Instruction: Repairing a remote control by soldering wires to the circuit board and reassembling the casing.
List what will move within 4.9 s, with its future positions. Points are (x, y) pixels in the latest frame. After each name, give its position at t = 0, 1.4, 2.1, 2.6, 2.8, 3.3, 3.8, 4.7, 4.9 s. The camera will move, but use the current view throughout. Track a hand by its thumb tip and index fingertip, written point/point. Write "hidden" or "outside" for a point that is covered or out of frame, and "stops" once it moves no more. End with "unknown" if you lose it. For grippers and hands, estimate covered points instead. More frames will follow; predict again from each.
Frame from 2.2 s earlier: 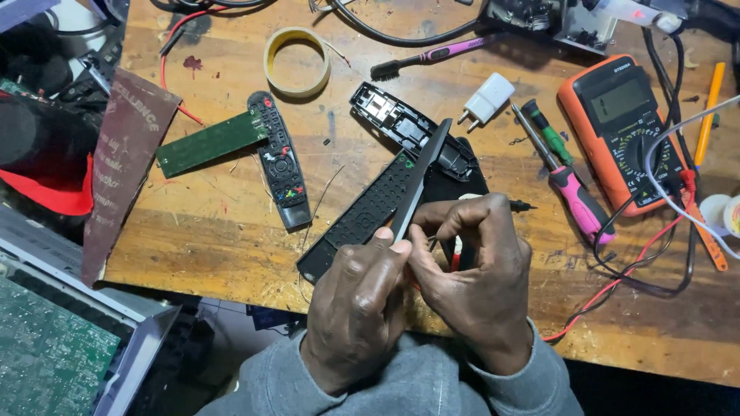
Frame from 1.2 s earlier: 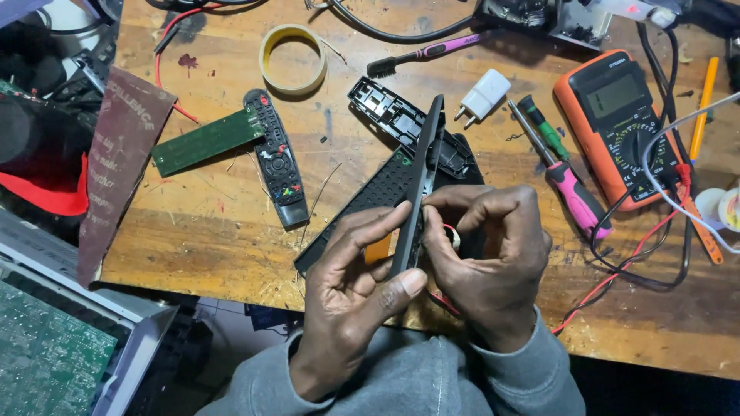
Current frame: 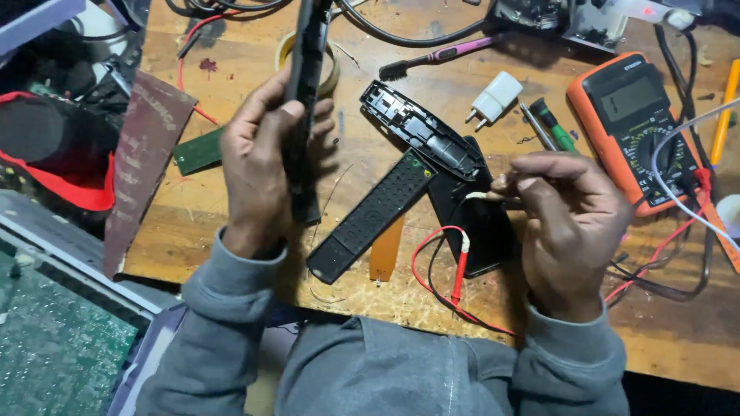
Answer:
long rectangular black remote casing: (304, 81) (234, 125) stops
curved black remote casing: (420, 129) (430, 127) (460, 150) (492, 203) (486, 211) (462, 193) (446, 173) (448, 164) (460, 169)
small metal battery spring: (504, 187) (530, 215) (545, 216) (554, 213) (535, 221) (526, 225) (497, 245) (483, 241) (483, 234)
left hand: (289, 105)/(293, 66) (398, 90)/(355, 77) (386, 160)/(390, 137) (438, 262)/(439, 214) (448, 281)/(457, 217) (436, 239)/(451, 207) (410, 204)/(435, 185) (421, 216)/(448, 182) (429, 223)/(456, 185)
right hand: (525, 178)/(523, 166) (527, 221)/(544, 201) (538, 221)/(550, 210) (548, 221)/(570, 204) (529, 227)/(547, 216) (518, 230)/(536, 215) (501, 248)/(526, 241) (491, 241)/(501, 241) (495, 231)/(498, 234)

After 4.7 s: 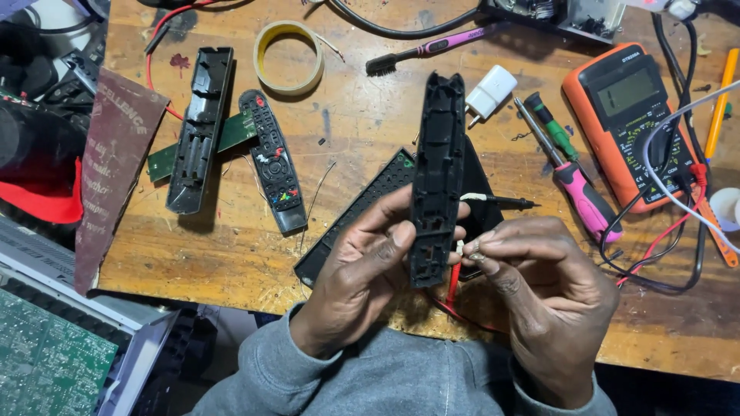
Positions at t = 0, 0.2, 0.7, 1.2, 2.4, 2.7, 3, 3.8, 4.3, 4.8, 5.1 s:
curved black remote casing: (437, 179) (448, 184) (452, 193) (455, 211) (452, 218) (451, 218) (451, 219) (455, 218) (456, 206) (450, 209) (446, 214)
small metal battery spring: (475, 254) (476, 249) (483, 238) (463, 244) (445, 242) (444, 241) (442, 242) hidden hidden (437, 246) (433, 249)
left hand: (409, 233)/(437, 191) (418, 241)/(445, 195) (417, 235)/(450, 202) (418, 239)/(449, 210) (421, 242)/(448, 211) (421, 241)/(447, 211) (424, 244)/(449, 214) (434, 254)/(455, 218) (425, 242)/(448, 208) (429, 262)/(447, 209) (430, 265)/(450, 212)
right hand: (484, 255)/(494, 254) (488, 245)/(492, 248) (483, 252)/(497, 250) (468, 239)/(482, 237) (461, 233)/(461, 239) (463, 231)/(458, 238) (460, 238)/(451, 240) (452, 246)/(450, 246) (462, 233)/(447, 228) (453, 241)/(450, 241) (454, 260)/(443, 251)

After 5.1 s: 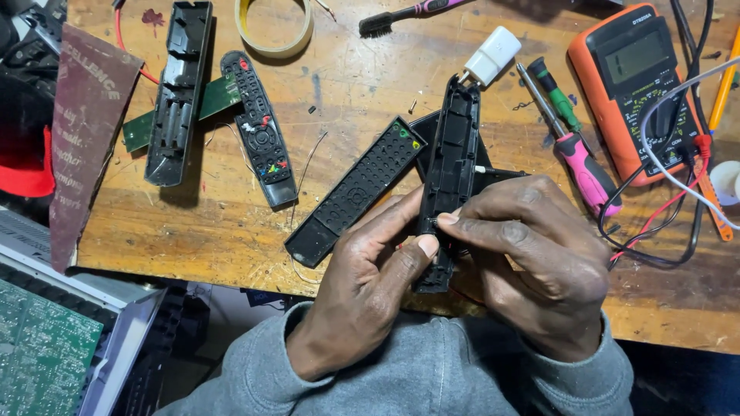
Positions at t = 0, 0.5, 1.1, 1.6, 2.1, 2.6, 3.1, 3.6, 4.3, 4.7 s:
curved black remote casing: (447, 183) (465, 164) (466, 169) (471, 174) (306, 101) (236, 103) (287, 109) (312, 126) (376, 160) (411, 181)
small metal battery spring: (432, 221) (432, 223) (439, 226) (445, 228) (515, 195) hidden hidden hidden hidden (517, 206)
tapered green circuit board with orange back: hidden hidden hidden hidden (370, 225) (361, 229) (413, 180) (550, 204) (516, 214) (529, 248)
rectangular black rubber keypad: (355, 191) (355, 191) (355, 191) (355, 191) (355, 191) (355, 191) (406, 152) (456, 235) (408, 230) (408, 230)
left hand: (431, 238)/(451, 181) (437, 236)/(445, 188) (413, 231)/(430, 195) (416, 218)/(444, 176) (273, 155)/(303, 108) (226, 162)/(257, 126) (272, 170)/(305, 127) (302, 178)/(330, 135) (369, 212)/(392, 165) (388, 223)/(430, 188)
right hand: (455, 232)/(444, 223) (453, 221)/(458, 214) (437, 224)/(440, 217) (463, 222)/(465, 219) (529, 184)/(537, 172) (340, 244)/(379, 216) (462, 197)/(454, 171) (643, 179)/(659, 171) (505, 242)/(490, 199) (573, 231)/(589, 184)

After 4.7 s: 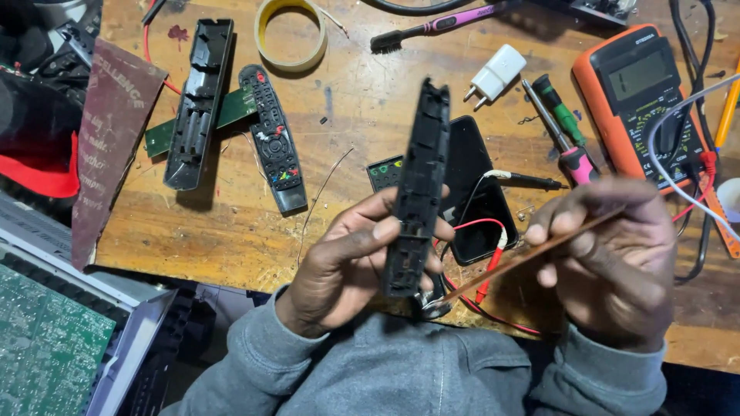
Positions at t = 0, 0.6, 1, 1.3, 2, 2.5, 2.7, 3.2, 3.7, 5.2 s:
curved black remote casing: (420, 188) (460, 222) (445, 224) (442, 221) (408, 206) (362, 173) (368, 177) (375, 170) (379, 169) (371, 166)
small metal battery spring: (521, 215) hidden hidden hidden hidden (519, 222) (518, 222) (478, 232) (422, 246) (452, 226)
tapered green circuit board with orange back: (532, 254) (515, 232) (473, 228) (477, 237) (419, 223) (382, 187) (387, 194) (396, 186) (397, 169) (386, 168)
left hand: (396, 228)/(437, 196) (448, 274)/(466, 232) (443, 282)/(461, 236) (434, 272)/(461, 237) (406, 262)/(423, 220) (371, 224)/(384, 179) (375, 224)/(400, 183) (393, 209)/(397, 174) (383, 196)/(412, 184) (380, 197)/(405, 166)
right hand: (576, 241)/(592, 195) (556, 204)/(557, 130) (489, 200)/(501, 130) (488, 216)/(502, 158) (579, 180)/(589, 155) (524, 223)/(521, 199) (525, 221)/(525, 212) (436, 250)/(441, 238) (424, 250)/(439, 241) (455, 232)/(480, 209)

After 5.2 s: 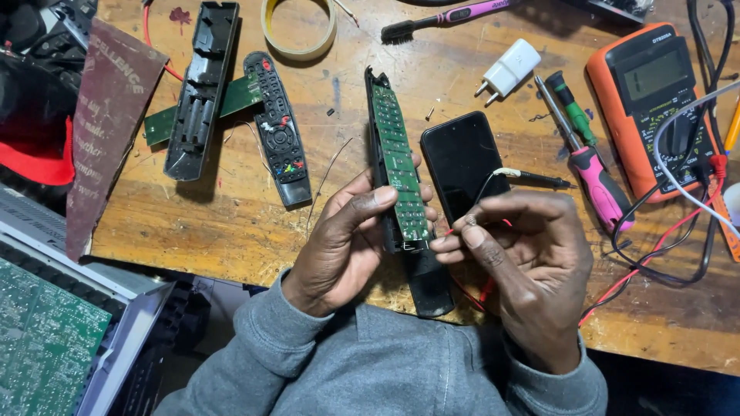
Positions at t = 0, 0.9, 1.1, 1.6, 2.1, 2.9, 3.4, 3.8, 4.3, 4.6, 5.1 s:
curved black remote casing: (380, 162) (377, 162) (377, 162) (386, 166) (370, 166) (372, 166) (371, 167) (382, 171) (347, 171) (336, 167) (355, 169)
small metal battery spring: (465, 225) (448, 234) (445, 227) (447, 214) (458, 204) (465, 203) (458, 216) (436, 218) (430, 212) (435, 212) (435, 216)
tapered green circuit board with orange back: (400, 164) (397, 166) (397, 168) (405, 171) (417, 163) (400, 171) (404, 169) (411, 165) (389, 163) stops
left hand: (391, 193)/(414, 162) (392, 200)/(415, 158) (399, 216)/(408, 158) (408, 227)/(417, 163) (375, 204)/(395, 180) (415, 209)/(400, 175) (348, 168)/(390, 197) (363, 178)/(397, 193) (324, 176)/(340, 148) (321, 172)/(333, 157) (345, 184)/(340, 164)
right hand: (467, 232)/(493, 209) (453, 248)/(454, 230) (444, 245)/(450, 222) (436, 249)/(454, 214) (442, 238)/(464, 200) (463, 223)/(475, 207) (454, 229)/(462, 206) (430, 231)/(441, 202) (432, 226)/(436, 206) (436, 225)/(441, 203) (434, 232)/(441, 213)

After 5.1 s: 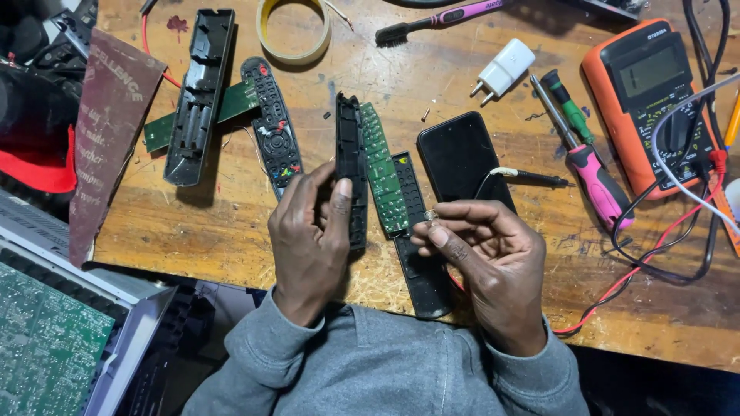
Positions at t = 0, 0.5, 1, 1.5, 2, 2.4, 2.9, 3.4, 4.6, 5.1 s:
curved black remote casing: (350, 171) (339, 172) (339, 172) (339, 172) (338, 174) (345, 170) (373, 183) (444, 219) (445, 212) (386, 183)
small metal battery spring: (431, 216) (437, 227) (443, 229) (450, 228) (436, 233) (430, 252) (432, 243) (458, 237) (450, 240) (456, 243)
curved black keypad with colored buttons: (274, 133) (274, 133) (274, 133) (274, 133) (274, 133) (280, 140) (285, 150) stops
left hand: (341, 186)/(337, 166) (437, 238)/(437, 219) (448, 242)/(440, 218) (448, 234)/(444, 220) (341, 197)/(324, 175) (355, 204)/(314, 153) (377, 225)/(369, 180) (424, 232)/(432, 195) (421, 236)/(424, 186) (381, 205)/(369, 175)
right hand: (430, 232)/(437, 213) (446, 234)/(452, 223) (458, 232)/(455, 238) (461, 240)/(459, 244) (452, 239)/(452, 246) (446, 256)/(455, 262) (450, 247)/(459, 254) (472, 242)/(474, 237) (463, 249)/(468, 241) (475, 256)/(487, 244)

